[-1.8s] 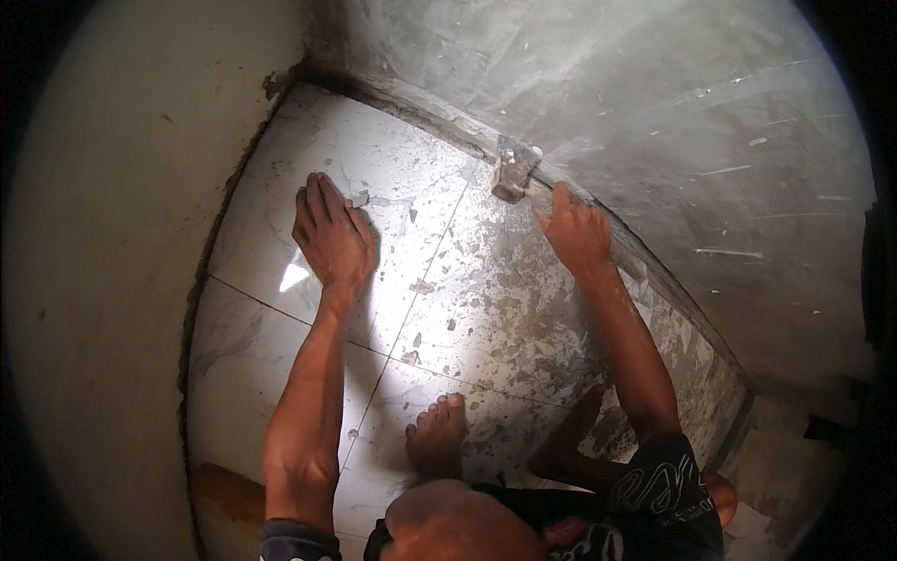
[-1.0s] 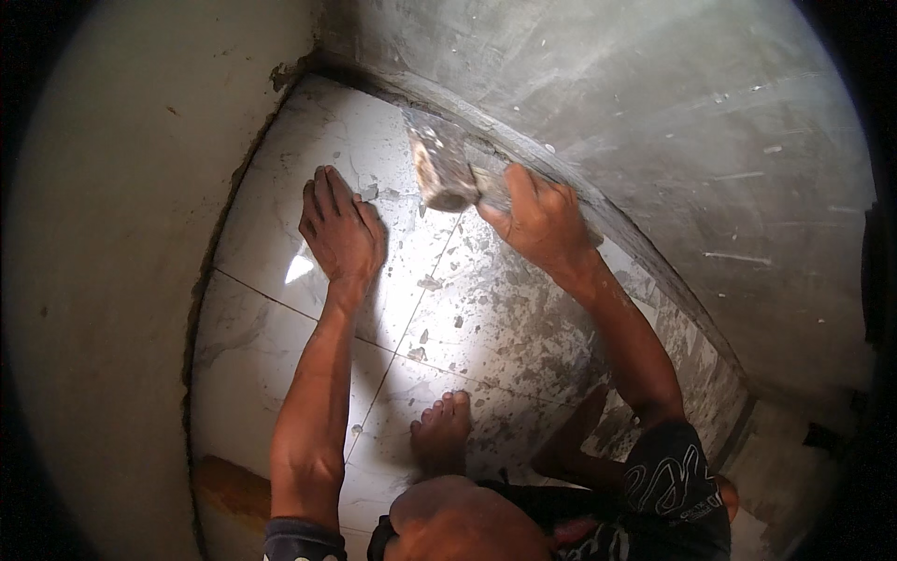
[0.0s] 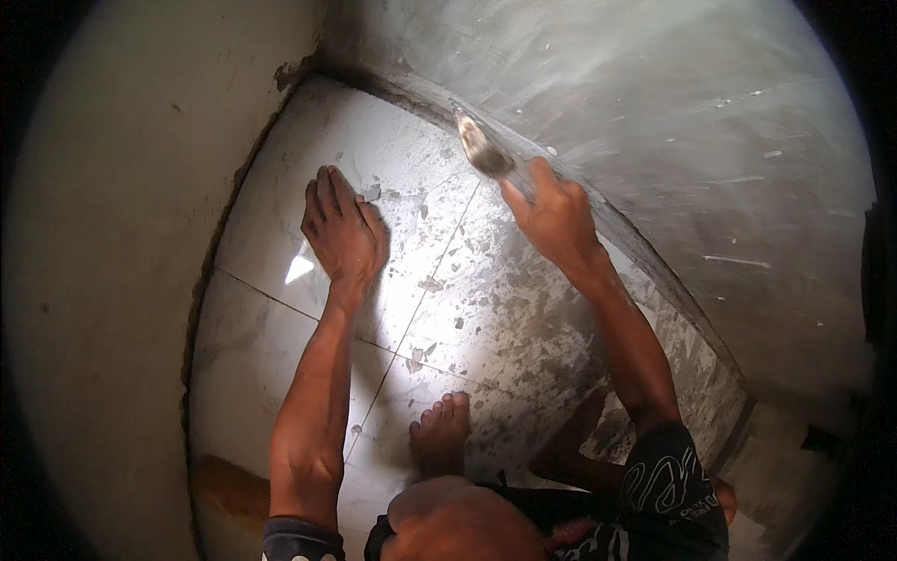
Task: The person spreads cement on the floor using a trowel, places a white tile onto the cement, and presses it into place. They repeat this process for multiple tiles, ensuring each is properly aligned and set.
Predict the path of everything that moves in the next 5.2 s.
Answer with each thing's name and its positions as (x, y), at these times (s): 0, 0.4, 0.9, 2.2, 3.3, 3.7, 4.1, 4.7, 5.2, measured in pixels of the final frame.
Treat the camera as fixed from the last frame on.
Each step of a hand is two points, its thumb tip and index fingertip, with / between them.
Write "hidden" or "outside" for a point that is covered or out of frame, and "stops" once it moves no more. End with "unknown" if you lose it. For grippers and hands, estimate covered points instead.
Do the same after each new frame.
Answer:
hatchet with wooden handle: (499, 164) (546, 145) (537, 148) (524, 122) (605, 246) (617, 258) (599, 250) (485, 234) (507, 202)
left hand: (362, 203)/(335, 171) (364, 202)/(335, 171) (368, 198)/(338, 168) (367, 198)/(338, 170) (428, 126)/(384, 100) (578, 313)/(588, 282) (581, 316)/(582, 296) (329, 240)/(292, 215) (336, 237)/(296, 212)
right hand: (505, 183)/(530, 177) (525, 183)/(545, 172) (525, 166)/(550, 161) (518, 158)/(543, 157) (593, 275)/(609, 275) (612, 283)/(621, 295) (600, 277)/(609, 271) (499, 243)/(533, 219) (517, 215)/(549, 202)

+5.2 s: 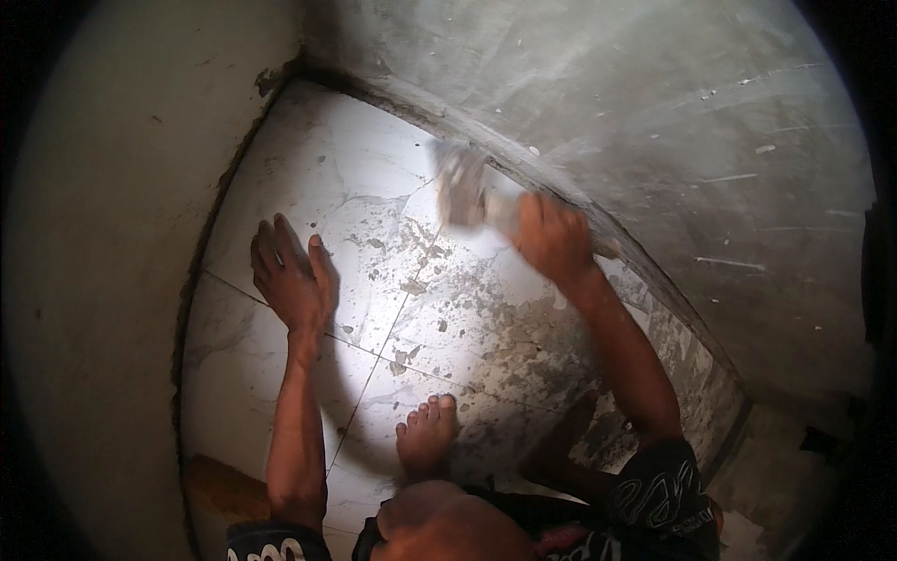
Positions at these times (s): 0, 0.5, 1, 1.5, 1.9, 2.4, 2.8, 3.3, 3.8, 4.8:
hatchet with wooden handle: (485, 203) (488, 161) (466, 182) (493, 233) (524, 229) (559, 208) (561, 227) (578, 262) (641, 251) (611, 225)
right hand: (495, 216)/(528, 202) (490, 198)/(519, 188) (477, 222)/(511, 210) (510, 241)/(542, 225) (534, 239)/(565, 227) (560, 241)/(587, 231) (572, 260)/(592, 250) (585, 265)/(602, 255) (604, 253)/(615, 242) (607, 246)/(620, 235)

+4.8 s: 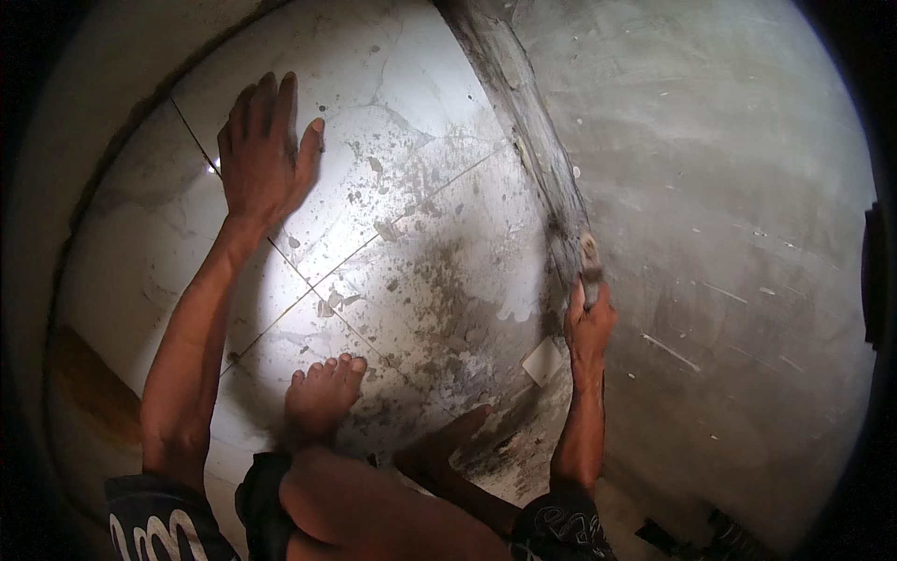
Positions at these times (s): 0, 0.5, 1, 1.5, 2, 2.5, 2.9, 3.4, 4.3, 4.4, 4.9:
hatchet with wooden handle: (590, 272) (585, 317) (570, 260) (592, 302) (575, 253) (559, 263) (576, 266) (543, 284) (532, 266) (562, 227) (534, 220)
right hand: (578, 288)/(591, 285) (568, 297)/(585, 294) (559, 285)/(580, 284) (568, 292)/(583, 288) (568, 287)/(581, 285) (554, 295)/(575, 295) (565, 300)/(585, 295) (542, 301)/(562, 301) (542, 274)/(556, 273) (548, 265)/(567, 264) (537, 255)/(553, 256)

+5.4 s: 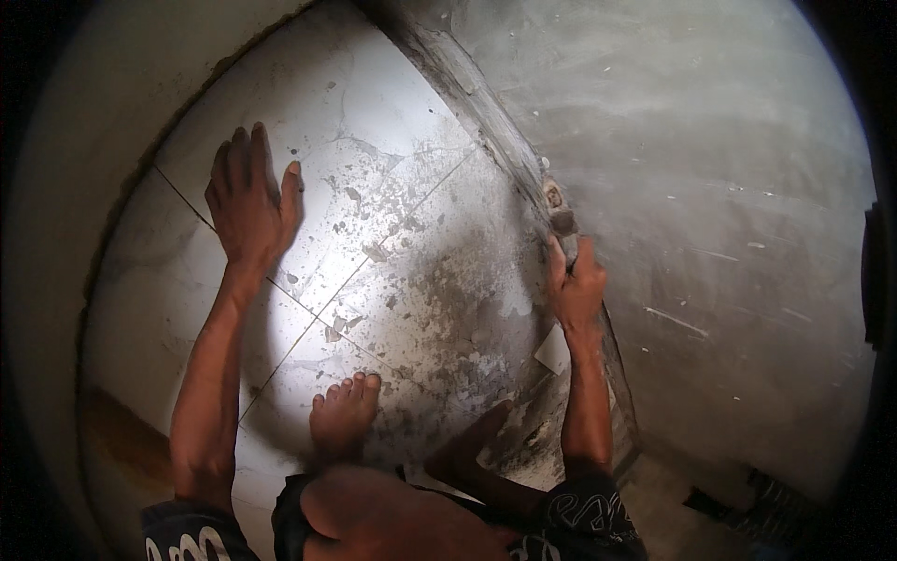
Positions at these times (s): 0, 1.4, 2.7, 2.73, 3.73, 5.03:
hatchet with wooden handle: (562, 220) (565, 223) (563, 260) (560, 260) (523, 243) (517, 233)
right hand: (547, 249)/(566, 242) (564, 253)/(577, 246) (548, 256)/(563, 253) (547, 258)/(562, 254) (523, 256)/(547, 244) (522, 255)/(545, 245)

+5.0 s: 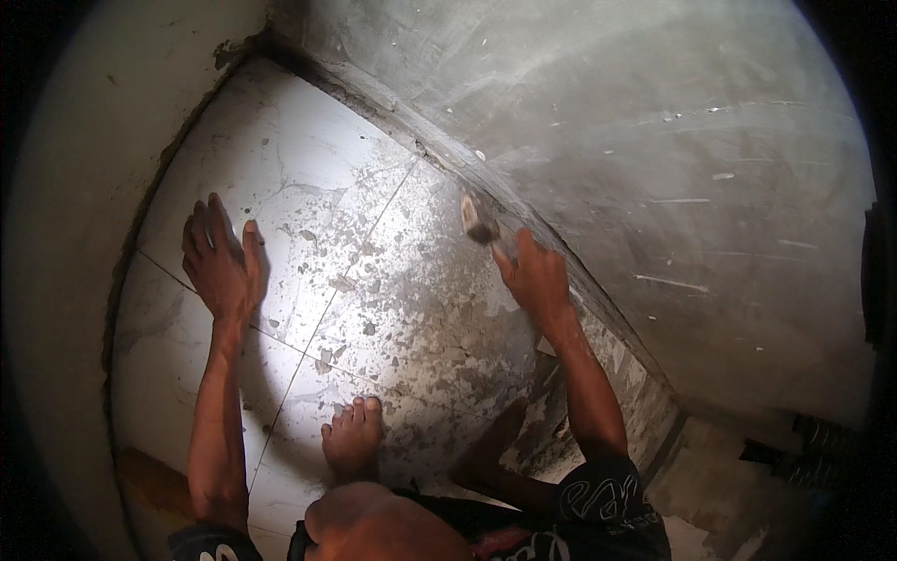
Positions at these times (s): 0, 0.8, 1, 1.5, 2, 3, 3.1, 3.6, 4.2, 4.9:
hatchet with wooden handle: (486, 230) (503, 263) (510, 237) (504, 262) (518, 233) (564, 272) (510, 265) (489, 237) (521, 237) (513, 230)
left hand: (250, 225)/(214, 196) (249, 222)/(212, 193) (251, 223)/(213, 193) (252, 223)/(213, 192) (258, 209)/(227, 179) (492, 274)/(490, 242) (494, 325)/(503, 298) (247, 238)/(213, 209) stops
right hand: (495, 251)/(518, 235) (511, 271)/(533, 256) (518, 266)/(539, 257) (511, 273)/(534, 255) (524, 258)/(544, 253) (552, 306)/(558, 316) (516, 298)/(534, 292) (499, 271)/(525, 253) (524, 261)/(546, 256) (521, 257)/(545, 246)

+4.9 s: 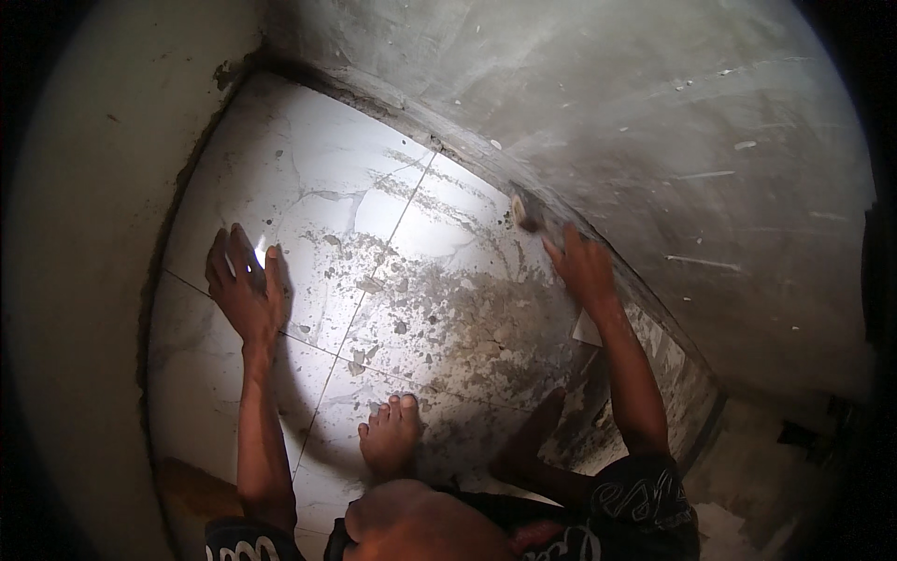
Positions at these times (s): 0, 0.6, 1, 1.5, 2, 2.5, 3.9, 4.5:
hatchet with wooden handle: (535, 217) (525, 208) (528, 210) (529, 245) (561, 219) (541, 238) (510, 238) (505, 207)
right hand: (546, 244)/(569, 230) (534, 243)/(557, 236) (542, 241)/(560, 229) (539, 259)/(553, 249) (562, 252)/(579, 243) (547, 265)/(561, 250) (523, 251)/(532, 240) (515, 234)/(527, 225)

